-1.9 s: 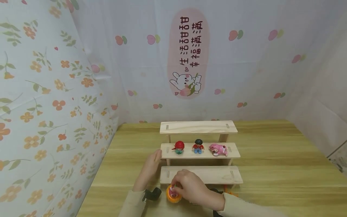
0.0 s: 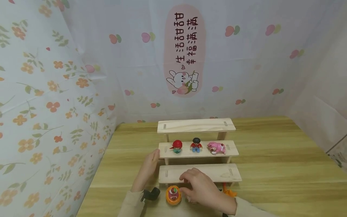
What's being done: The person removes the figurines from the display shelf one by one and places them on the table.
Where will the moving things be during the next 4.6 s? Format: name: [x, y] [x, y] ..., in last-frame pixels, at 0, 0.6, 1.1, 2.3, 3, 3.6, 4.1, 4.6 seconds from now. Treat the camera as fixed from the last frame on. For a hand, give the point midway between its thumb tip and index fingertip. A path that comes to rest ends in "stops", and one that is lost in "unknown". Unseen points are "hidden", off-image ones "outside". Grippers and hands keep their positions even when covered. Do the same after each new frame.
pink lying bear figurine: [216, 148] [216, 148] [216, 148] [216, 148] [217, 152] [219, 162] [220, 176] [222, 191]
right hand: [182, 186] [198, 176] [211, 157] [222, 148] [223, 153] [224, 164] [225, 178] [227, 193]

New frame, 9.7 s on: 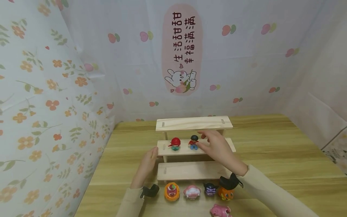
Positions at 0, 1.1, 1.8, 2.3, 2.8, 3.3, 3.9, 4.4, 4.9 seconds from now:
black-haired boy figurine in red jacket: [194, 142] [197, 147] [200, 172] [199, 195] [200, 207] stops
right hand: [199, 139] [199, 145] [201, 170] [200, 196] [199, 209] [200, 210] [198, 205] [197, 189] [194, 171]

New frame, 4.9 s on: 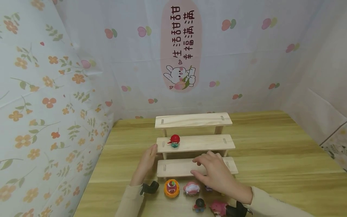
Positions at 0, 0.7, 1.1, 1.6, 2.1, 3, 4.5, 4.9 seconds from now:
red-haired mermaid figurine: [175, 140] [175, 140] [175, 140] [175, 141] [176, 145] [176, 173] [177, 208] [177, 209]
right hand: [194, 168] [183, 145] [176, 140] [176, 142] [178, 147] [180, 176] [178, 211] [178, 214]

